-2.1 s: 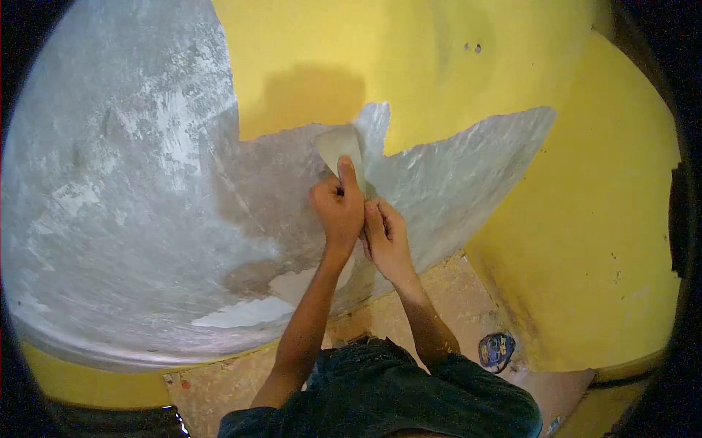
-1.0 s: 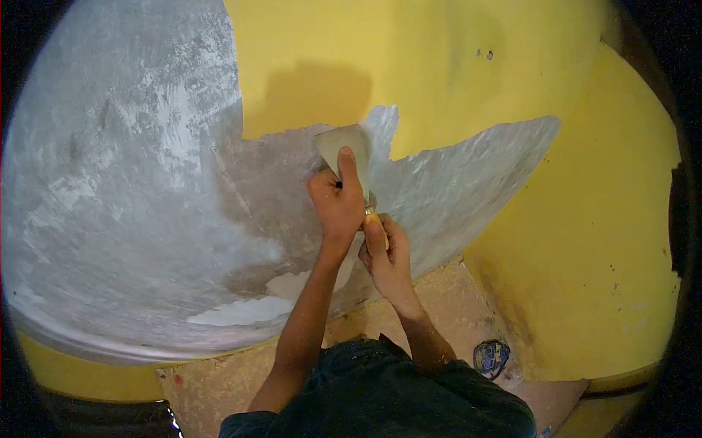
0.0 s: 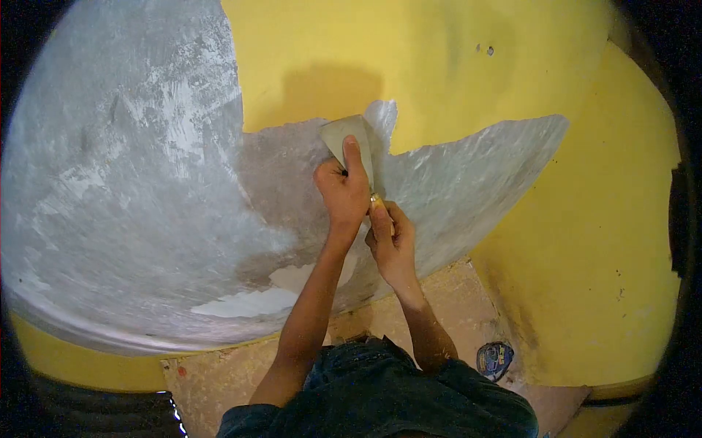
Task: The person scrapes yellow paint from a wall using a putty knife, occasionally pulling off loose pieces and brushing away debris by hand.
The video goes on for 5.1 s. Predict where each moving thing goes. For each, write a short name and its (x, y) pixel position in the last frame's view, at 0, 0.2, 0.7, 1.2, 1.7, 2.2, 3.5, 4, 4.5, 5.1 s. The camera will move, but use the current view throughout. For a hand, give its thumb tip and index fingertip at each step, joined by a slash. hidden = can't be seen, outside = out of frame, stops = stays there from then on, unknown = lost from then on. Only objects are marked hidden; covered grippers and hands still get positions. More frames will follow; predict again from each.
putty knife with yellow handle: (363, 174) (365, 181) (367, 176) (375, 164) (373, 177) (356, 176) (353, 157) (353, 175) (349, 187) (358, 179)
left hand: (351, 139)/(358, 178) (348, 145)/(359, 179) (355, 140)/(362, 178) (359, 128)/(365, 168) (360, 133)/(369, 169) (345, 136)/(352, 178) (343, 118)/(352, 152) (335, 137)/(346, 174) (337, 138)/(344, 178) (345, 133)/(356, 171)
right hand: (377, 208)/(366, 218) (376, 206)/(367, 216) (382, 207)/(370, 218) (389, 197)/(376, 209) (386, 203)/(374, 218) (369, 205)/(359, 216) (370, 195)/(360, 209) (367, 204)/(354, 214) (363, 211)/(353, 221) (371, 200)/(362, 210)

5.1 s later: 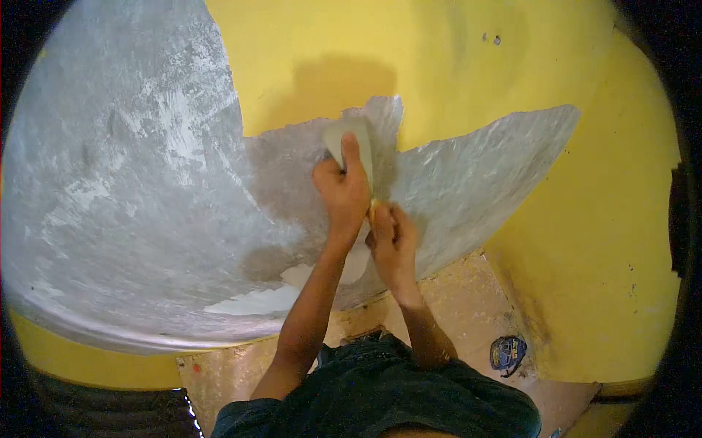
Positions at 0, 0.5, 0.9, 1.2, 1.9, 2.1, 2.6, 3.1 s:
putty knife with yellow handle: (364, 178) (368, 179) (373, 162) (376, 161) (345, 172) (347, 179) (344, 179) (316, 202)
left hand: (349, 132)/(362, 170) (356, 131)/(366, 157) (353, 119)/(362, 158) (357, 118)/(370, 154) (332, 137)/(342, 167) (327, 140)/(344, 166) (327, 137)/(336, 178) (298, 166)/(310, 201)
right hand: (378, 200)/(369, 210) (382, 207)/(372, 222) (385, 193)/(372, 200) (391, 190)/(380, 202) (358, 210)/(351, 215) (361, 211)/(353, 219) (357, 210)/(350, 215) (333, 236)/(325, 233)

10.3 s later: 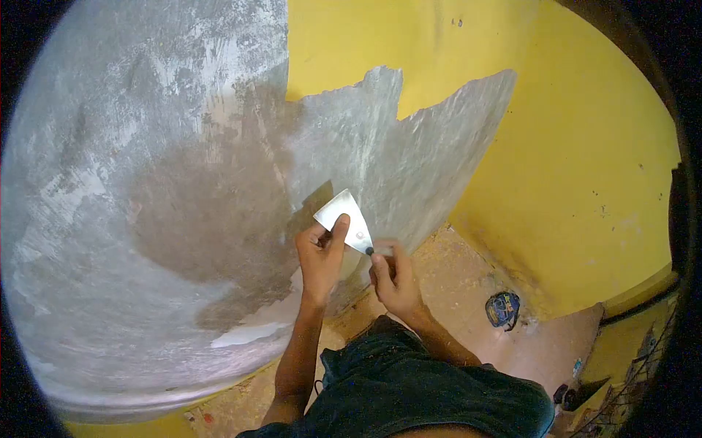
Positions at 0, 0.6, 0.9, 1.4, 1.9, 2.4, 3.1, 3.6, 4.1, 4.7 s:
putty knife with yellow handle: (360, 239) (394, 195) (403, 139) (388, 119) (387, 118) (386, 118) (379, 133) (376, 132) (384, 108) (386, 108)
left hand: (345, 216)/(349, 224) (385, 176)/(374, 176) outside outside unknown
right hand: (371, 257)/(371, 242) (398, 216)/(396, 175) (401, 162)/(396, 124) (388, 147)/(381, 108) (384, 156)/(378, 104) (385, 150)/(377, 105) (381, 157)/(372, 110) (379, 163)/(370, 114) (382, 148)/(377, 93) (385, 142)/(382, 90)

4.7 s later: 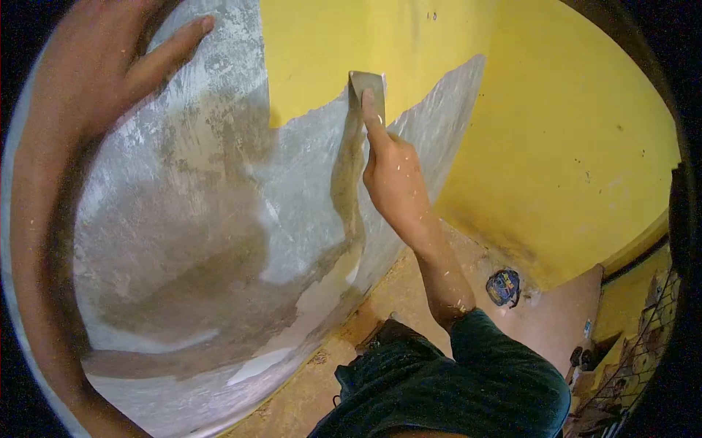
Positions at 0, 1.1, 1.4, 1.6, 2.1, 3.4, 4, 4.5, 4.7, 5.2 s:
putty knife with yellow handle: (376, 119) (382, 127) (375, 138) (377, 128) (377, 129) (379, 134) (408, 242) (380, 300) (371, 227) (358, 177)
right hand: (380, 156)/(371, 100) (385, 158)/(377, 102) (381, 161)/(372, 105) (382, 160)/(374, 104) (381, 160)/(374, 104) (378, 157)/(376, 107) (410, 267)/(415, 230) (402, 340)/(388, 330) (388, 264)/(372, 263) (390, 208)/(366, 207)

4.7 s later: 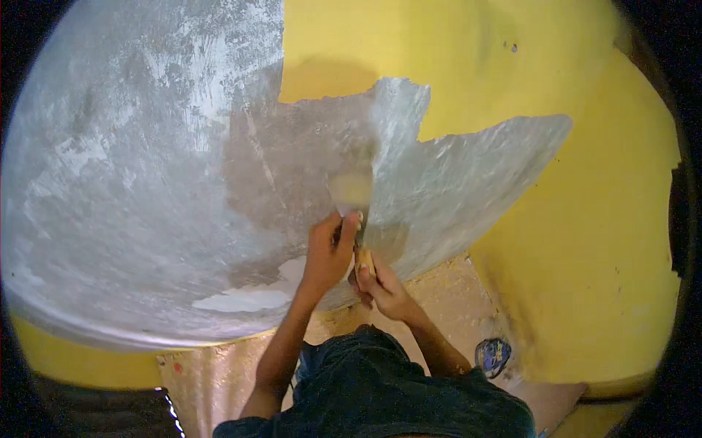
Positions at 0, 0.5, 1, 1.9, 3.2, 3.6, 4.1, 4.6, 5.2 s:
putty knife with yellow handle: (359, 229) (362, 177) (372, 165) (379, 168) (378, 153) (372, 161) (377, 152) (383, 164) (379, 163)
left hand: (351, 218)/(347, 235) (350, 145)/(360, 182) (360, 124)/(369, 174) (362, 122)/(368, 170) (361, 108)/(376, 156) (357, 114)/(370, 159) (358, 106)/(367, 156) (369, 105)/(378, 150) (364, 113)/(374, 154)
right hand: (357, 271)/(348, 263) (379, 220)/(362, 208) (392, 199)/(378, 194) (399, 205)/(383, 200) (395, 198)/(379, 191) (390, 207)/(374, 199) (394, 198)/(375, 192) (400, 199)/(380, 191) (398, 201)/(379, 196)

